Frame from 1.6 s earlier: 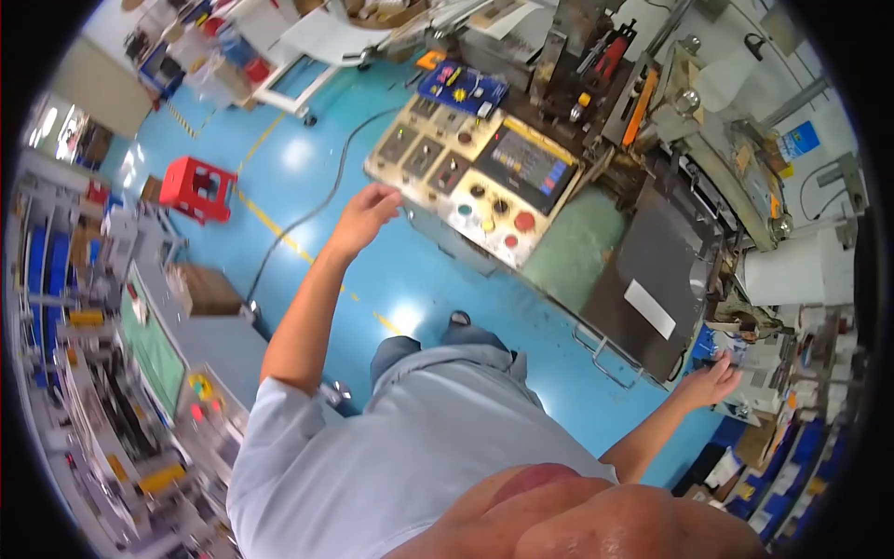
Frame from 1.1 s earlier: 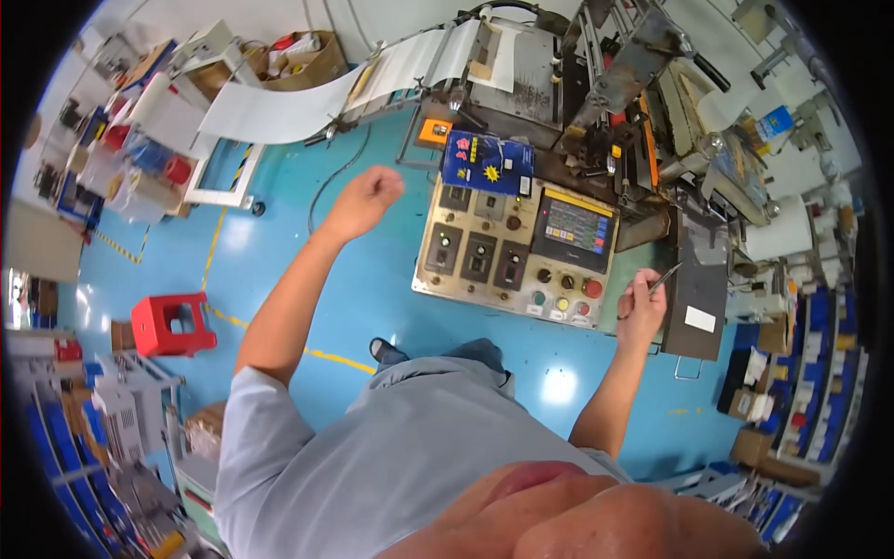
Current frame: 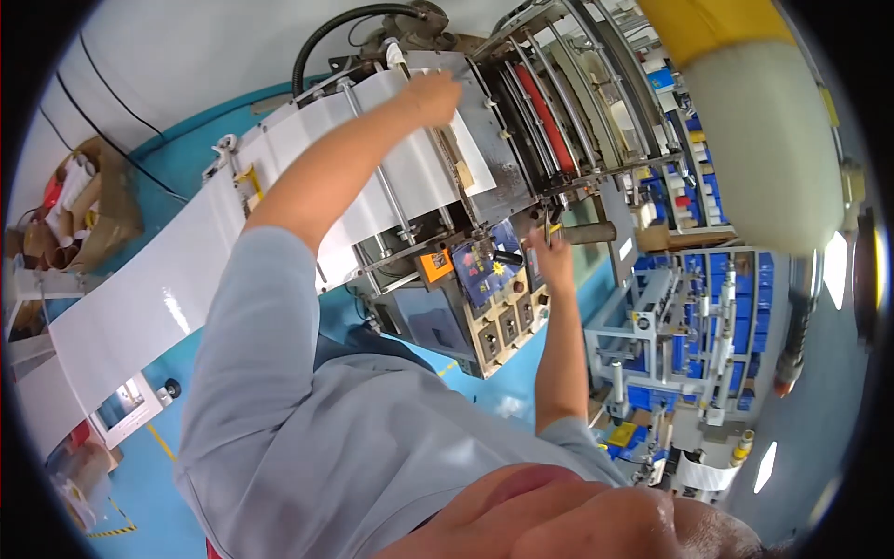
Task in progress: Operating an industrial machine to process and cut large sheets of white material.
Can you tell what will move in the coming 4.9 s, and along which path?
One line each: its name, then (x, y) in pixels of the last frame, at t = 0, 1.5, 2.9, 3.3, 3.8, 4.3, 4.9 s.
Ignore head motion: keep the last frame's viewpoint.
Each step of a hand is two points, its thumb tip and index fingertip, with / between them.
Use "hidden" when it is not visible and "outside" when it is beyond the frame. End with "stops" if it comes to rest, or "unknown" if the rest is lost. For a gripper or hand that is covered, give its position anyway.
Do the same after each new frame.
dark utility knife: (546, 228) (577, 180) (513, 157) (448, 93) (435, 70) (497, 196) (545, 365)
white cut sheet: (472, 147) (517, 119) (523, 105) (534, 106) (532, 99) (519, 108) (602, 309)
left hand: (446, 112)/(447, 99) (536, 30)/(538, 8) (473, 57)/(467, 58) (466, 47)/(464, 48) (467, 46)/(466, 47) (462, 39)/(463, 41) (586, 374)/(579, 369)
right hand: (530, 231)/(527, 237) (548, 175)/(548, 175) (506, 167)/(510, 168) (454, 117)/(458, 104) (437, 90)/(442, 78) (497, 221)/(505, 203) (560, 343)/(563, 339)

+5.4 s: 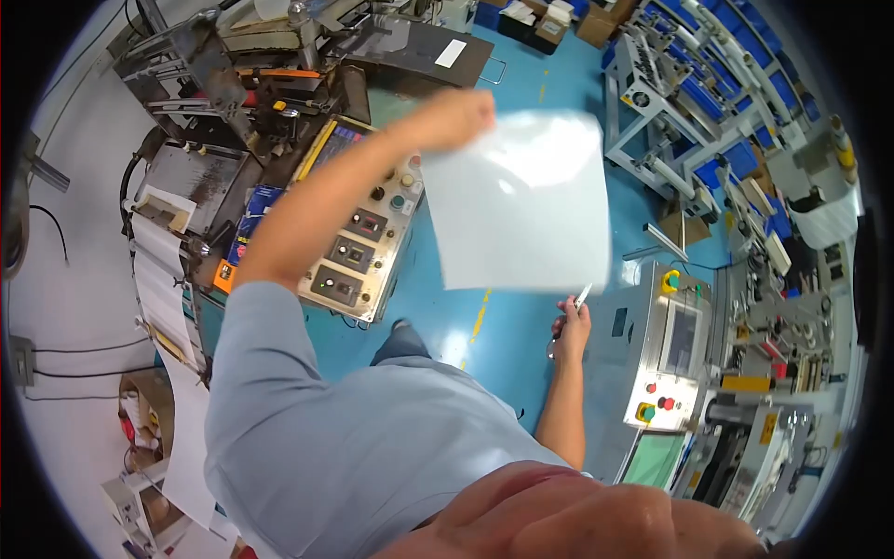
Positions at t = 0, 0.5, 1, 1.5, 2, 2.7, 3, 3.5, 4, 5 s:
dark utility knife: (574, 309) (601, 168) (537, 69) (453, 124) (374, 180) hidden hidden hidden hidden (415, 116)
white cut sheet: (520, 203) (439, 56) (420, 57) stops
left hand: (489, 123)/(481, 119) (385, 32)/(376, 33) (434, 61)/(415, 48) (440, 87)/(444, 91) (398, 159)/(378, 173) outside outside outside outside (483, 3)/outside
right hand: (571, 298)/(569, 298) (593, 158)/(591, 158) (533, 63)/(528, 62) (490, 75)/(462, 68) (484, 32)/(470, 31) outside outside/(397, 2) outside outside unknown

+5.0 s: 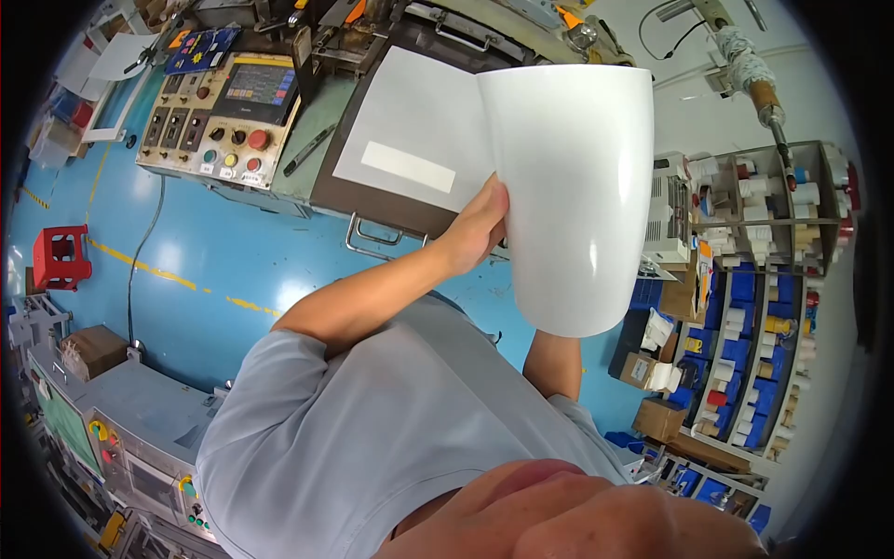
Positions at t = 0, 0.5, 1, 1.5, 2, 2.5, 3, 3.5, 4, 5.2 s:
white cut sheet: (419, 129) (419, 129) (419, 129) (438, 152) (337, 194) stops
large white film roll: (573, 193) (545, 157) (575, 167) (546, 158) (525, 152) (521, 161) (527, 167) (515, 155) (524, 158) (512, 149)
left hand: (498, 177)/(536, 166) (450, 113)/(512, 116) (497, 140)/(505, 126) (435, 226)/(429, 189) (476, 173)/(477, 183) (445, 201)/(456, 220) (456, 183)/(463, 182) (445, 177)/(460, 186) (444, 172)/(460, 178) (365, 159)/(356, 161)

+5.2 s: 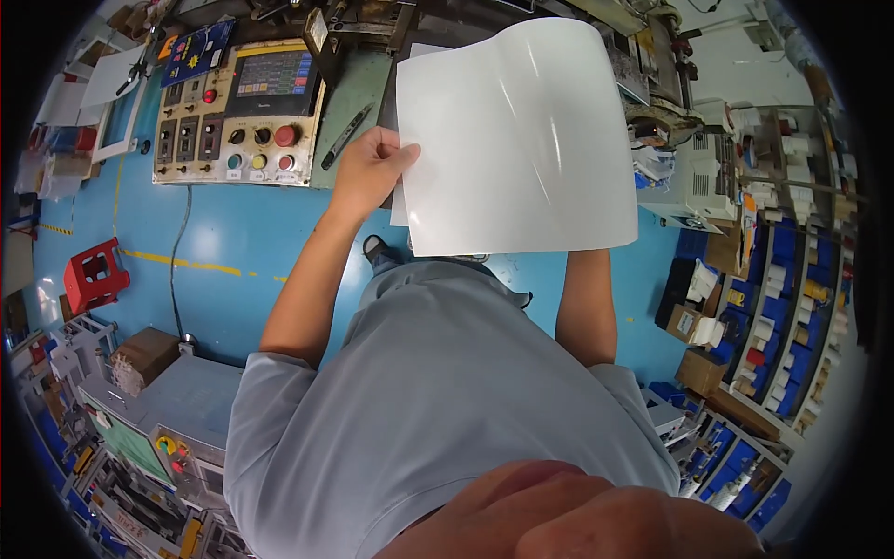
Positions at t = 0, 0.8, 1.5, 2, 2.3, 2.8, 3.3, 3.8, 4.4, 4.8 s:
white cut sheet: (401, 210) (401, 210) (401, 210) (401, 210) (401, 210) (401, 210) (401, 210) (453, 140) (440, 203) (446, 206)
large white film roll: (580, 133) (624, 160) (607, 158) (606, 163) (605, 163) (596, 163) (578, 141) (558, 133) (541, 140) (505, 67)
left hand: (415, 148)/(405, 151) (428, 114)/(408, 85) (420, 124)/(402, 94) (420, 124)/(400, 94) (420, 125)/(400, 97) (421, 126)/(405, 97) (445, 141)/(438, 101) (469, 156)/(472, 110) (475, 226)/(470, 169) (478, 203)/(452, 165)
right hand: (561, 163)/(574, 138) (572, 168)/(587, 143) (567, 168)/(584, 143) (562, 168)/(579, 143) (559, 170)/(577, 143) (558, 169)/(577, 142) (551, 169)/(569, 142) (576, 244)/(578, 200) (629, 230)/(619, 189) (615, 117)/(598, 87)

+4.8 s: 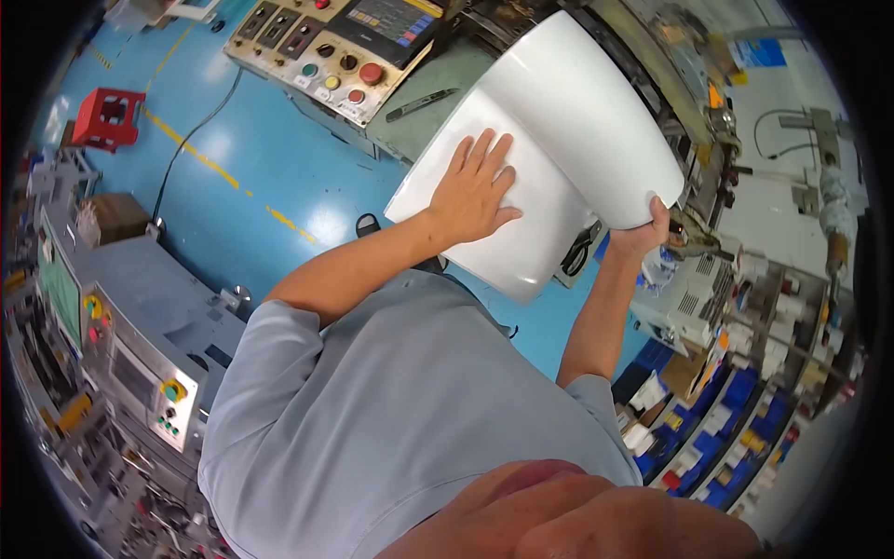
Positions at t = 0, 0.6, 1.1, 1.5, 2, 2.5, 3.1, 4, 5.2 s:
dark utility knife: (420, 103) (420, 103) (437, 97) (399, 90) (512, 136) (497, 126) (493, 123) (570, 202) (743, 263)
white cut sheet: (489, 203) (480, 208) (480, 208) (480, 208) (480, 208) (480, 208) (480, 208) (480, 208) (572, 234)
large white film roll: (587, 119) (604, 128) (589, 123) (589, 123) (589, 123) (589, 123) (589, 123) (589, 123) (652, 148)
left hand: (512, 217)/(506, 174) (491, 188)/(490, 165) (420, 100)/(418, 95) (395, 102)/(392, 97) (505, 201)/(510, 168) (504, 213)/(509, 161) (504, 204)/(508, 147) (505, 206)/(504, 151) (674, 42)/(650, 37)
right hand: (657, 201)/(652, 172) (670, 204)/(664, 188) (587, 166)/(593, 159) (569, 160)/(574, 152) (503, 146)/(508, 152) (512, 155)/(515, 144) (505, 154)/(513, 146) (574, 233)/(582, 218) (725, 229)/(716, 226)

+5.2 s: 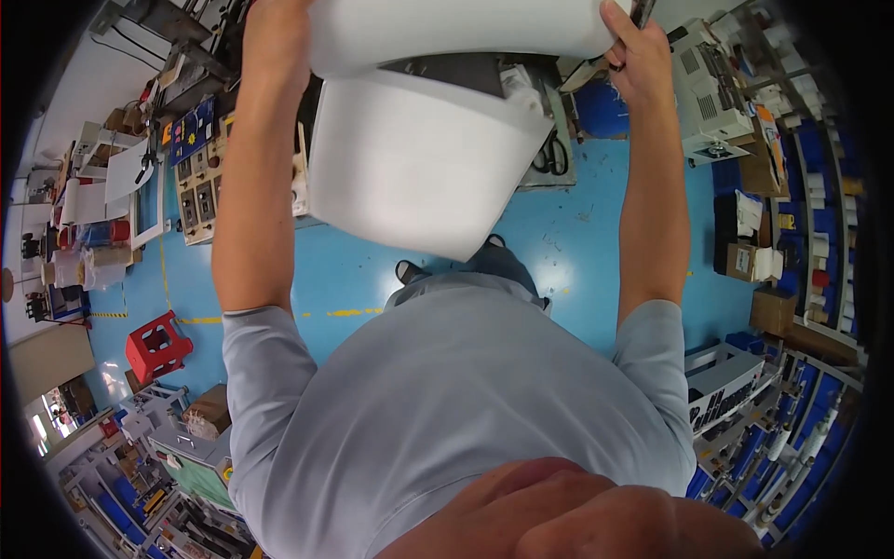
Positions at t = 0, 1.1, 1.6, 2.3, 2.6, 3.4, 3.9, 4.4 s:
dark utility knife: (641, 14) (609, 23) (626, 35) (690, 70) (672, 41) outside outside (543, 113)
white cut sheet: (419, 165) (546, 56) (573, 24) (609, 39) (567, 25) outside (404, 76) (437, 110)
large white film roll: (458, 25) outside outside outside outside outside outside outside
left hand: outside outside outside (497, 5)/(473, 7) (472, 65)/(489, 73) outside (343, 137)/(330, 130) (367, 155)/(355, 139)
right hand: (604, 7)/(599, 14) (599, 11)/(595, 15) (615, 31)/(602, 40) (652, 65)/(642, 47) (644, 45)/(626, 26) outside outside (515, 124)/(528, 114)

